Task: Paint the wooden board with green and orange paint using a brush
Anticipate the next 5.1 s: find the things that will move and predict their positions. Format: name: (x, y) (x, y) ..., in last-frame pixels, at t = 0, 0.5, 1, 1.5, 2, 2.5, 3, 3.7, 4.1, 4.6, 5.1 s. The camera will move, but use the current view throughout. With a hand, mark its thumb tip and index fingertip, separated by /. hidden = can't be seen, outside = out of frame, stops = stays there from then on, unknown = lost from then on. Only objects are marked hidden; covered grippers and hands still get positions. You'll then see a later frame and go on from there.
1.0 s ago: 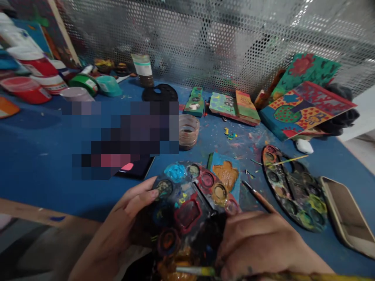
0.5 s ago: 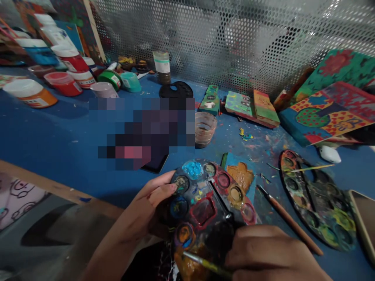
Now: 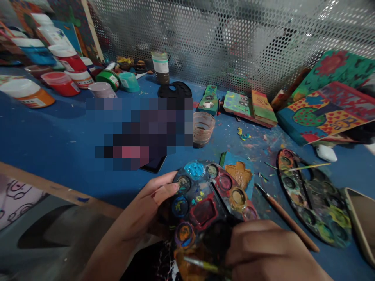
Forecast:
yellow-handled paintbrush: (223, 272) outside outside outside (305, 184) (304, 185) (305, 184) (313, 199) (309, 210) (308, 191) (291, 182)
left hand: (183, 183)/(187, 173) (185, 184)/(189, 177) (186, 185)/(189, 178) (185, 183)/(184, 175) (186, 186)/(184, 173) (183, 190)/(184, 170) (185, 189)/(188, 163) (186, 182)/(187, 169) (185, 186)/(186, 169) (182, 183)/(181, 171) (182, 188)/(183, 170)

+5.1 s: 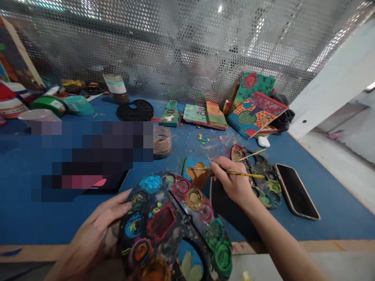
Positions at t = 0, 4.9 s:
left hand: (139, 203)/(145, 187) (140, 208)/(150, 197)

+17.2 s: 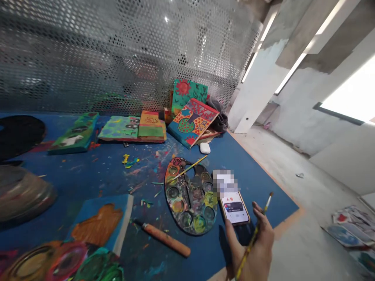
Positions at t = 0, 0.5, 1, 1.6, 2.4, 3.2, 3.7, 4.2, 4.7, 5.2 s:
yellow-handled paintbrush: (253, 238) (250, 230) (244, 261) outside outside outside outside outside outside outside
clear cup of murky rinse water: (22, 197) (22, 197) (22, 197) (10, 195) (10, 212) (24, 213) (21, 216) (24, 216) (23, 218) (21, 217)
smartphone in a pale case: (232, 199) (232, 202) (231, 208) stops
right hand: (231, 218)/(255, 207) (228, 217)/(252, 203) (239, 250)/(209, 205) outside outside outside outside outside outside outside

